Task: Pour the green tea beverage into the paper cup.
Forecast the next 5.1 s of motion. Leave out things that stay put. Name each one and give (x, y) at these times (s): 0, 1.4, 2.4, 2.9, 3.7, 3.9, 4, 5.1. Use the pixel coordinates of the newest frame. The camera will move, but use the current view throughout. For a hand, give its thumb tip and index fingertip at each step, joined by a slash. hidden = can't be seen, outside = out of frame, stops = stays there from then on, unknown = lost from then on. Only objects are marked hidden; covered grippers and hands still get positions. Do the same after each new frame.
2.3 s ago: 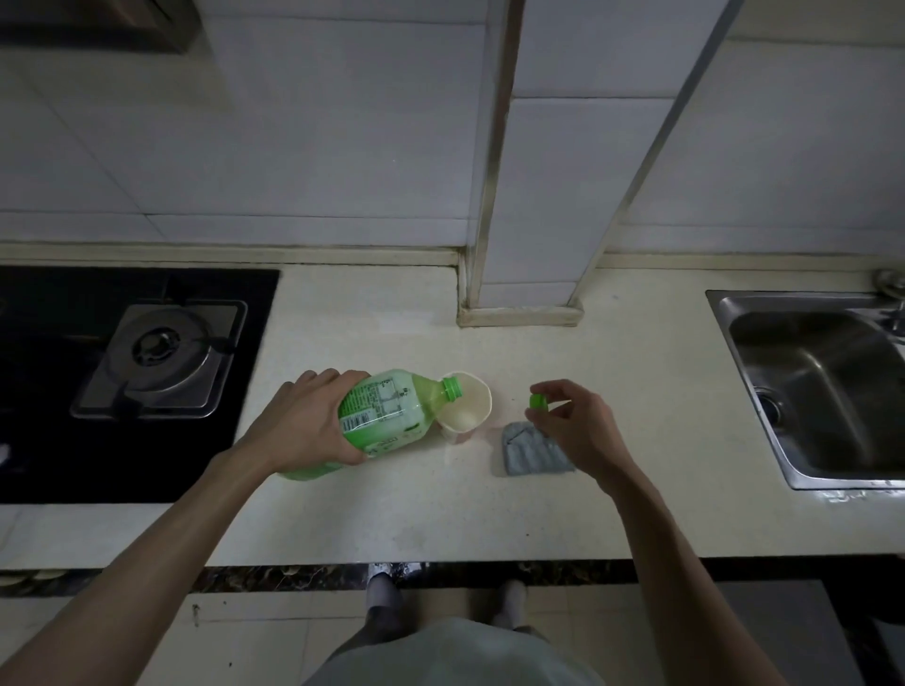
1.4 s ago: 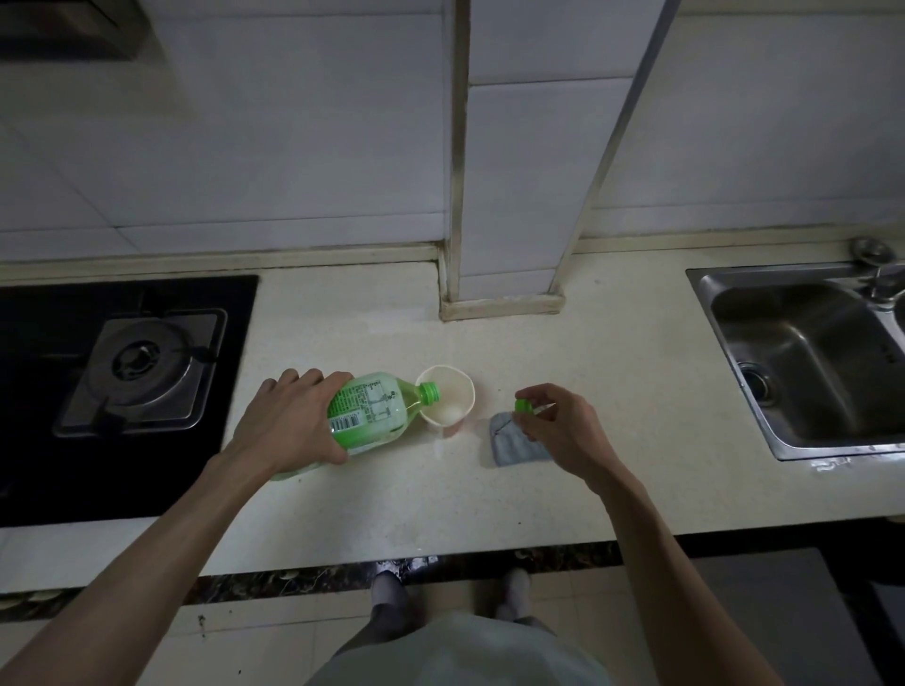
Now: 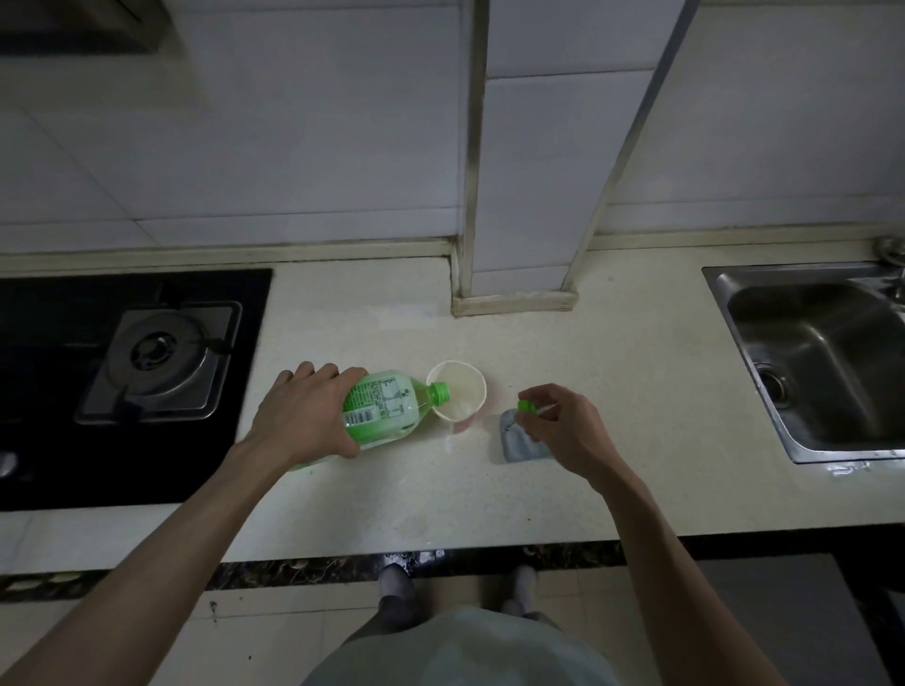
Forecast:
green tea bottle: (365, 416) (362, 416) (364, 408) (362, 402) (355, 395) stops
green bottle cap: (526, 407) (527, 413) (526, 407) (521, 405) (513, 400) (513, 399) (514, 397) (433, 333)
left hand: (360, 442)/(366, 364) (357, 441)/(364, 364) (360, 433)/(366, 357) (356, 428)/(363, 354) (350, 421)/(356, 345) (352, 419)/(357, 342) (353, 420)/(356, 344) (357, 433)/(355, 346)
right hand: (520, 413)/(520, 397) (519, 419)/(522, 402) (522, 414)/(523, 398) (513, 410)/(516, 394) (506, 409)/(509, 390) (505, 407)/(507, 389) (505, 405)/(509, 388) (444, 344)/(419, 316)

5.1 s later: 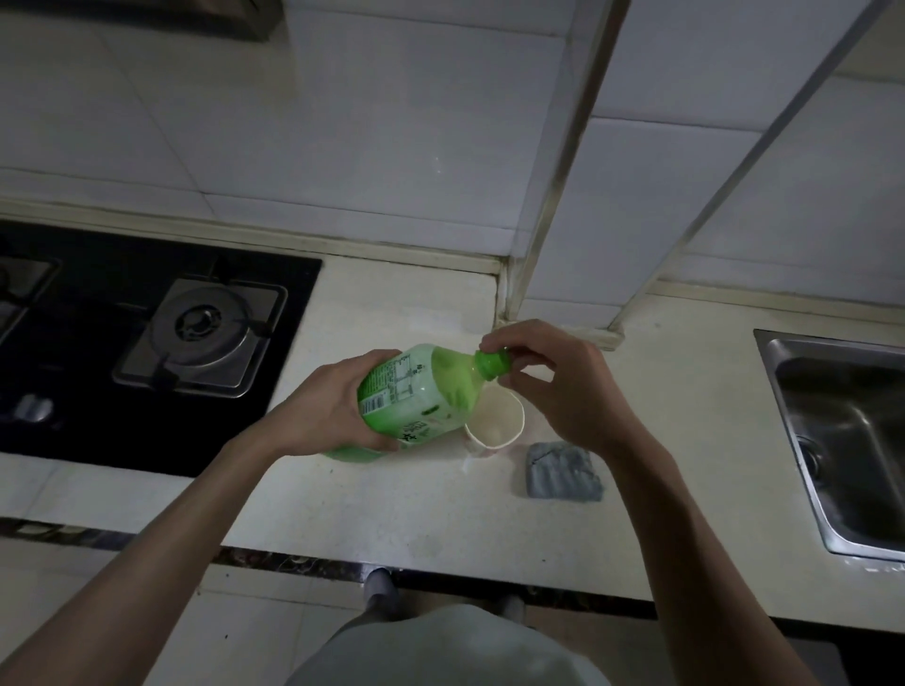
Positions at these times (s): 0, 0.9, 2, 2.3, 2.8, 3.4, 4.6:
green tea bottle: (403, 403) (392, 382) (377, 411) (371, 399) (332, 421) (334, 421) (324, 417)
green bottle cap: (496, 362) (478, 317) (459, 378) (452, 372) (442, 361) (428, 348) (355, 318)
left hand: (399, 448)/(410, 360) (406, 436)/(392, 341) (377, 465)/(371, 372) (367, 452)/(366, 363) (323, 470)/(348, 377) (325, 467)/(347, 379) (368, 461)/(280, 397)
right hand: (504, 375)/(485, 343) (512, 284)/(488, 295) (447, 336)/(478, 394) (452, 318)/(478, 374) (396, 322)/(438, 378) (396, 320)/(444, 378) (366, 280)/(384, 357)

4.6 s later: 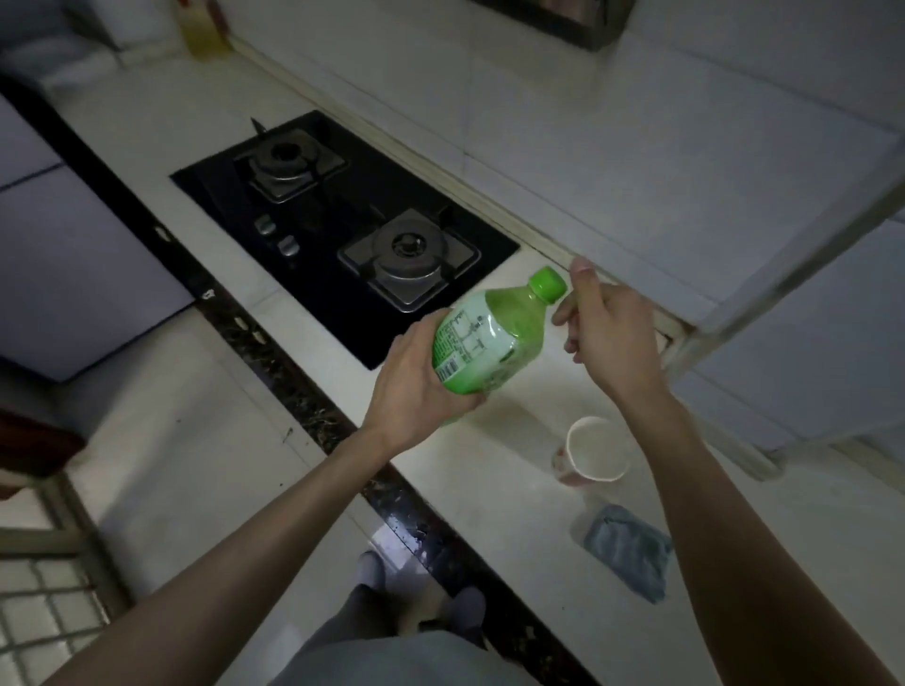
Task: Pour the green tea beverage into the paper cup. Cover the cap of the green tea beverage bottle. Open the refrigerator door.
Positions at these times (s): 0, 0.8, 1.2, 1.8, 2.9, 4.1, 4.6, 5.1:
green tea bottle: (478, 345) outside outside outside outside outside outside outside
green bottle cap: (547, 284) outside outside outside outside outside outside outside
left hand: (489, 398)/(458, 312) outside outside outside outside outside outside outside
right hand: (581, 255)/(554, 324) outside outside outside outside outside outside outside

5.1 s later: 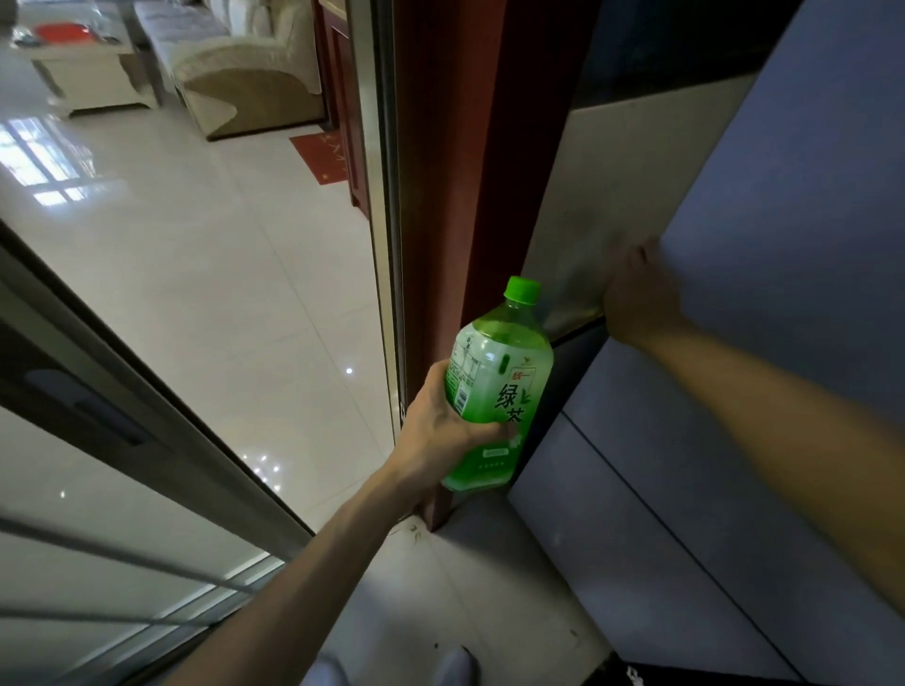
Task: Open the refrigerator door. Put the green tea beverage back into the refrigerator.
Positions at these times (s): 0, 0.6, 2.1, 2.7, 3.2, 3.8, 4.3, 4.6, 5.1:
green tea bottle: (493, 396) (418, 388) (749, 548) outside outside outside outside outside outside
green bottle cap: (522, 290) (433, 275) outside outside outside outside outside outside outside
lavender upper refrigerator door: (771, 311) outside outside stops
left hand: (514, 436)/(472, 374) (434, 436)/(421, 360) (750, 628)/(744, 495) outside outside outside outside outside outside
right hand: (629, 289)/(627, 296) (520, 447)/(519, 436) (870, 638)/outside outside outside outside outside outside outside

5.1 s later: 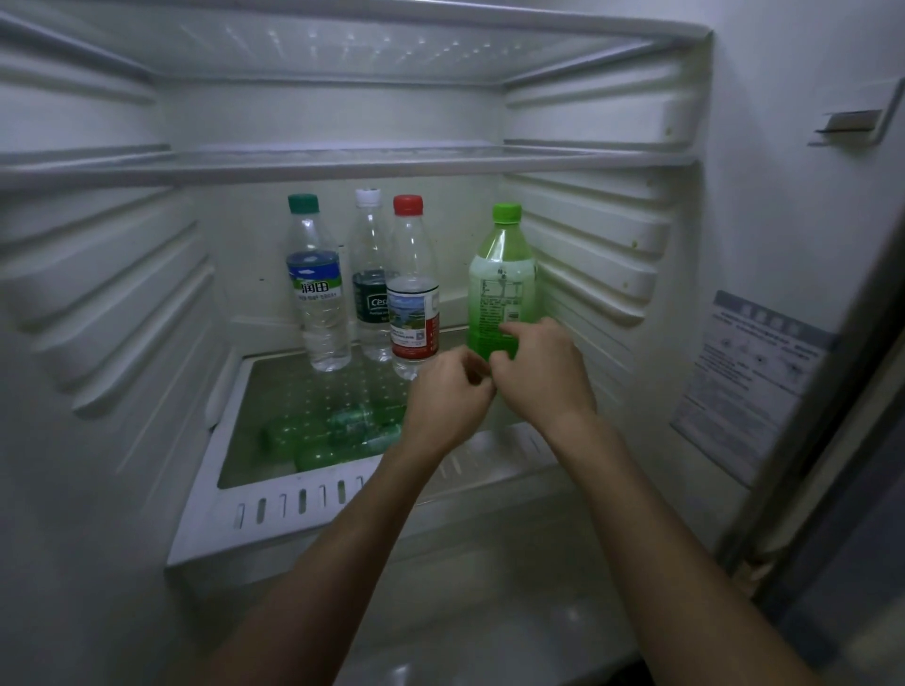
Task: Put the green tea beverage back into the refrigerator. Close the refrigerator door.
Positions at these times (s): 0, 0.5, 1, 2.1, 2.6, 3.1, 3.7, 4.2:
green tea bottle: (503, 294) (483, 278) (482, 271) (488, 283) stops
green bottle cap: (506, 212) (479, 201) (480, 198) (487, 204) stops
lavender upper refrigerator door: (870, 580) (870, 580) (870, 580) (870, 580) (870, 580) (870, 580) (870, 580) outside
left hand: (492, 378)/(490, 374) (470, 418)/(465, 420) (476, 442)/(466, 432) outside outside unknown
right hand: (507, 348)/(502, 324) (476, 335)/(480, 308) (479, 329)/(483, 318) (548, 674)/outside outside unknown

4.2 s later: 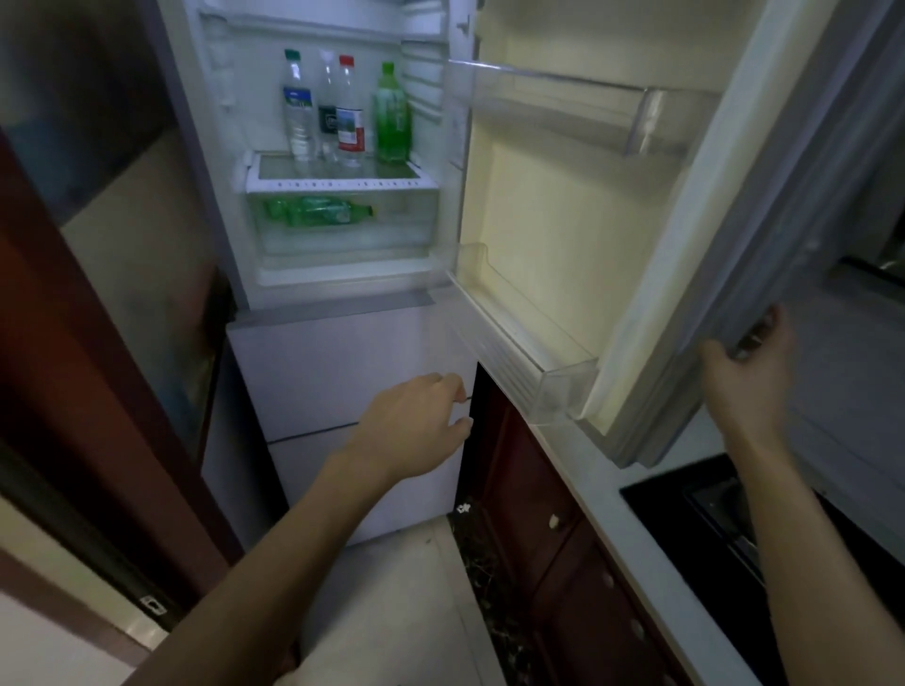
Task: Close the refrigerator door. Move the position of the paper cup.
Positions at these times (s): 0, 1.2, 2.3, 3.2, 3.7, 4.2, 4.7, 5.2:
lavender upper refrigerator door: (629, 226) (384, 196) (355, 143) (365, 187) (365, 187) (365, 187) hidden hidden
left hand: (473, 407)/(463, 386) (300, 387)/(283, 357) (270, 299)/(246, 279) (376, 304)/(380, 295) (517, 376)/(510, 378) (747, 559)/(727, 545) outside outside
right hand: (710, 342)/(754, 300) (262, 266)/(295, 235) (338, 247)/(321, 199) (443, 286)/(445, 285) (606, 398)/(612, 402) (854, 646)/(862, 675) outside unknown

